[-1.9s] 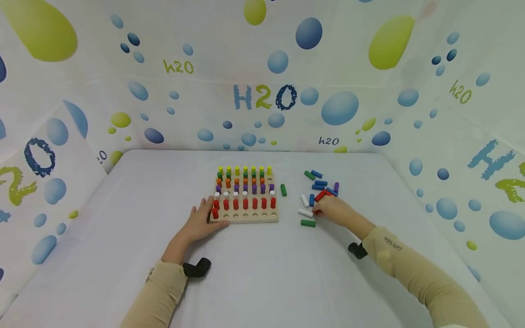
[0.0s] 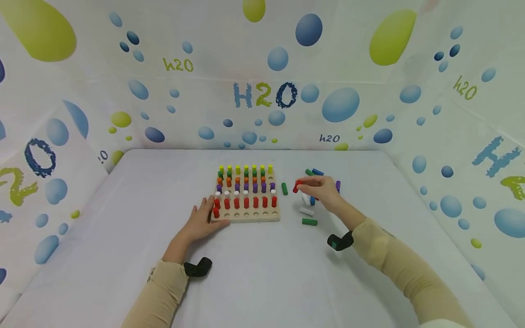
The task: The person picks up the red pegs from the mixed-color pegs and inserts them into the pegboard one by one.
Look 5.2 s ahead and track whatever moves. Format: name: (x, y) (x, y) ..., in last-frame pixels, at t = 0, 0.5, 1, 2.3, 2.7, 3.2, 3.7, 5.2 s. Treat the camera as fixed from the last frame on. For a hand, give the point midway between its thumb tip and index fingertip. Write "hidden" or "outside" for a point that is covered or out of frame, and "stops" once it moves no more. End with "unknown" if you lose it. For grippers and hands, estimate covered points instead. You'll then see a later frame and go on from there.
red cylindrical peg: (297, 187) (277, 185) (263, 186) (231, 200) (227, 207) (226, 210) stops
right hand: (292, 183) (273, 182) (258, 182) (225, 196) (220, 202) (219, 206) stops

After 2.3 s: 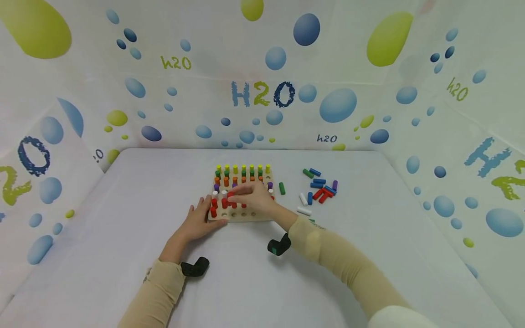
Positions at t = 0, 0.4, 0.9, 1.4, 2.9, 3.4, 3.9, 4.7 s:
red cylindrical peg: (229, 199) (225, 206) (224, 210) stops
right hand: (223, 195) (218, 201) (217, 205) (216, 206) (217, 207) (218, 207) (230, 205) (262, 195)

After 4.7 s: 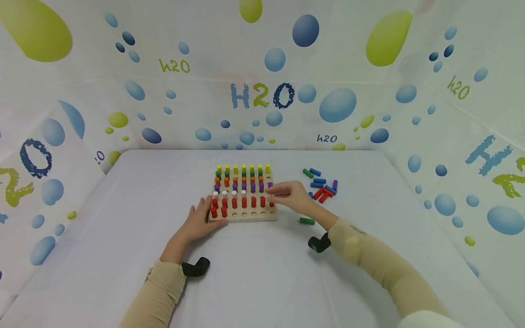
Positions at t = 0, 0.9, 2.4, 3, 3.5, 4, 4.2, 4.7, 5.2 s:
red cylindrical peg: (323, 198) (323, 198) (323, 198) (323, 198) (324, 200) (321, 195) (320, 193) (317, 190) (309, 184)
right hand: (262, 195) (293, 188) (312, 195) (314, 202) (318, 204) (313, 197) (313, 195) (312, 187) (304, 182)

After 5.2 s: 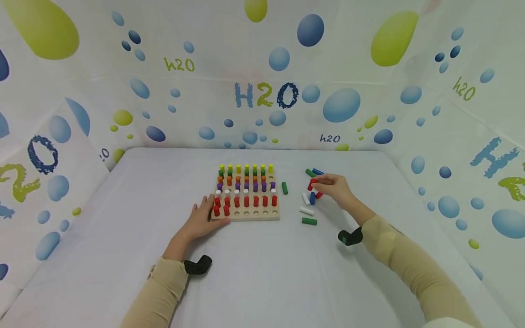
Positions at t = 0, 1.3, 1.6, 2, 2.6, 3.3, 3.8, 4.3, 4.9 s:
red cylindrical peg: (312, 184) (274, 186) (267, 188) (252, 195) (238, 199) (237, 209) stops
right hand: (307, 182) (269, 183) (261, 185) (245, 191) (232, 197) (230, 206) (230, 209) (233, 209) (249, 203)

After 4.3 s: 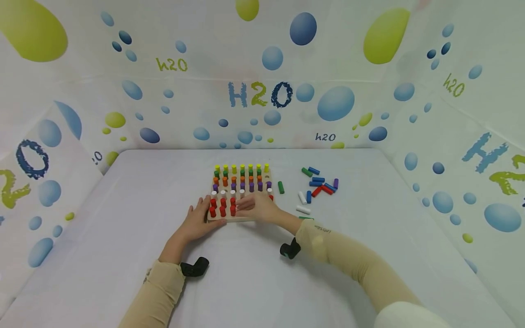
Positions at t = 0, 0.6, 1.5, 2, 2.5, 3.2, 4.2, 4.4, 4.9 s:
right hand: (230, 210) (245, 203) (282, 190) (299, 184) (307, 183) (307, 190) (308, 197) stops

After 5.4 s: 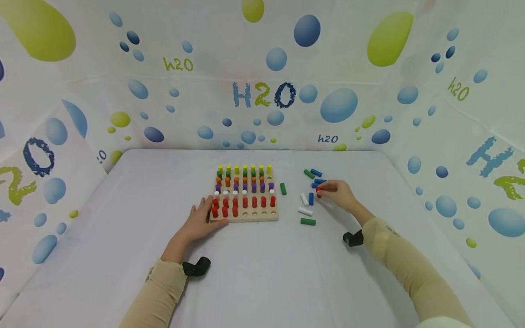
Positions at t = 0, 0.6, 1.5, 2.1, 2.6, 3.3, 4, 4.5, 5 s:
red cylindrical peg: (318, 193) (313, 187) (284, 187) (267, 189) (254, 194) (245, 202) (245, 210) stops
right hand: (311, 190) (308, 185) (280, 184) (262, 186) (248, 190) (240, 200) (240, 209) (237, 211) (242, 208)

